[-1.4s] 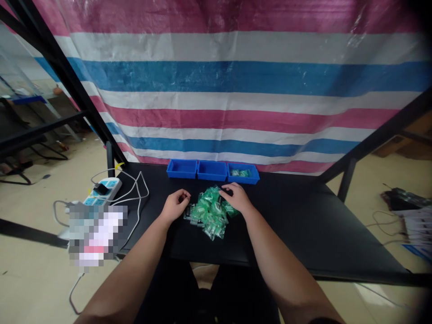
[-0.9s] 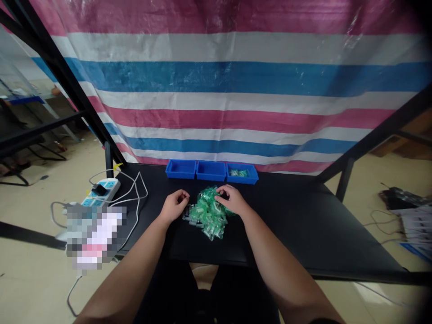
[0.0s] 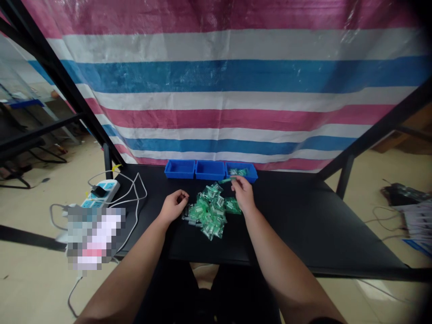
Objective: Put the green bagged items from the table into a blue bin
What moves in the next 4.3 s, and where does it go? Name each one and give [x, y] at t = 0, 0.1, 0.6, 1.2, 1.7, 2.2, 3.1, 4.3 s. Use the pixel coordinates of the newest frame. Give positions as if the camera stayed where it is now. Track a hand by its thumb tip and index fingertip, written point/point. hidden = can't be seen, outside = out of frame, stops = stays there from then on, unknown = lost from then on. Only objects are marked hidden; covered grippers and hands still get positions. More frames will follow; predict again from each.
clear bag of green parts: [227, 181] [233, 178] [243, 172] [243, 172] [243, 172] [243, 172] hidden hidden
clear bag of green parts: [215, 189] [215, 189] [215, 189] [217, 187] [223, 180] [230, 176] [235, 172] hidden
clear bag of green parts: hidden hidden [209, 193] [209, 193] [209, 193] [209, 193] [212, 186] [237, 171]
right hand: [232, 180]/[230, 178] [237, 177]/[237, 177] [243, 174]/[249, 179] [223, 188]/[222, 182] [229, 183]/[231, 182] [231, 180]/[234, 180] [213, 187]/[214, 186] [235, 174]/[243, 173]

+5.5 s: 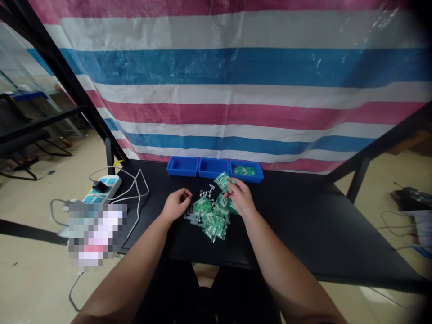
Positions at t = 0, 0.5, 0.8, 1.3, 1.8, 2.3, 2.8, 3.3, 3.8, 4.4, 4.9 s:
clear bag of green parts: [223, 182] [222, 186] [241, 170] [246, 171] [246, 171] [246, 171] hidden hidden hidden hidden hidden
clear bag of green parts: [223, 202] [223, 202] [223, 202] [223, 202] [220, 197] [221, 184] [241, 173] stops
clear bag of green parts: [234, 208] [234, 208] [234, 208] [234, 208] [234, 208] [234, 208] [234, 208] [237, 207] [237, 203] [211, 195] [215, 194]
right hand: [227, 182]/[226, 179] [226, 187]/[223, 184] [237, 176]/[244, 171] [223, 196]/[220, 192] [224, 190]/[225, 191] [228, 183]/[230, 184] [242, 174]/[248, 177] [234, 198]/[231, 194] [234, 196]/[233, 191] [219, 193]/[221, 189] [219, 197]/[223, 196]

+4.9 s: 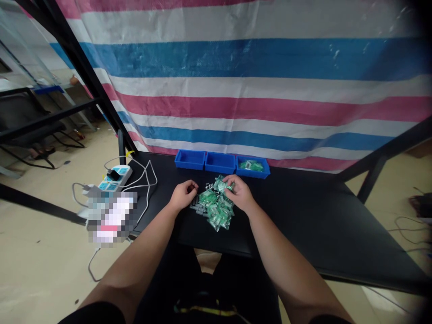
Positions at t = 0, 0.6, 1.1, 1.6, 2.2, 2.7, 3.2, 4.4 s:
clear bag of green parts: [221, 185] [249, 164] [249, 164] [249, 164] [249, 164] hidden hidden hidden
clear bag of green parts: hidden [242, 197] [243, 198] [223, 196] [238, 182] [247, 164] stops
left hand: [196, 190]/[198, 189] [196, 189]/[197, 189] [196, 190]/[197, 190] [196, 191]/[197, 190] [196, 190]/[197, 189] [196, 190]/[197, 189] [195, 190]/[197, 189] [134, 199]/[121, 194]
right hand: [225, 189]/[228, 188] [245, 179]/[246, 177] [244, 195]/[247, 192] [225, 198]/[231, 199] [243, 180]/[248, 181] [249, 167]/[251, 161] [242, 170]/[245, 164] [258, 188]/[259, 186]

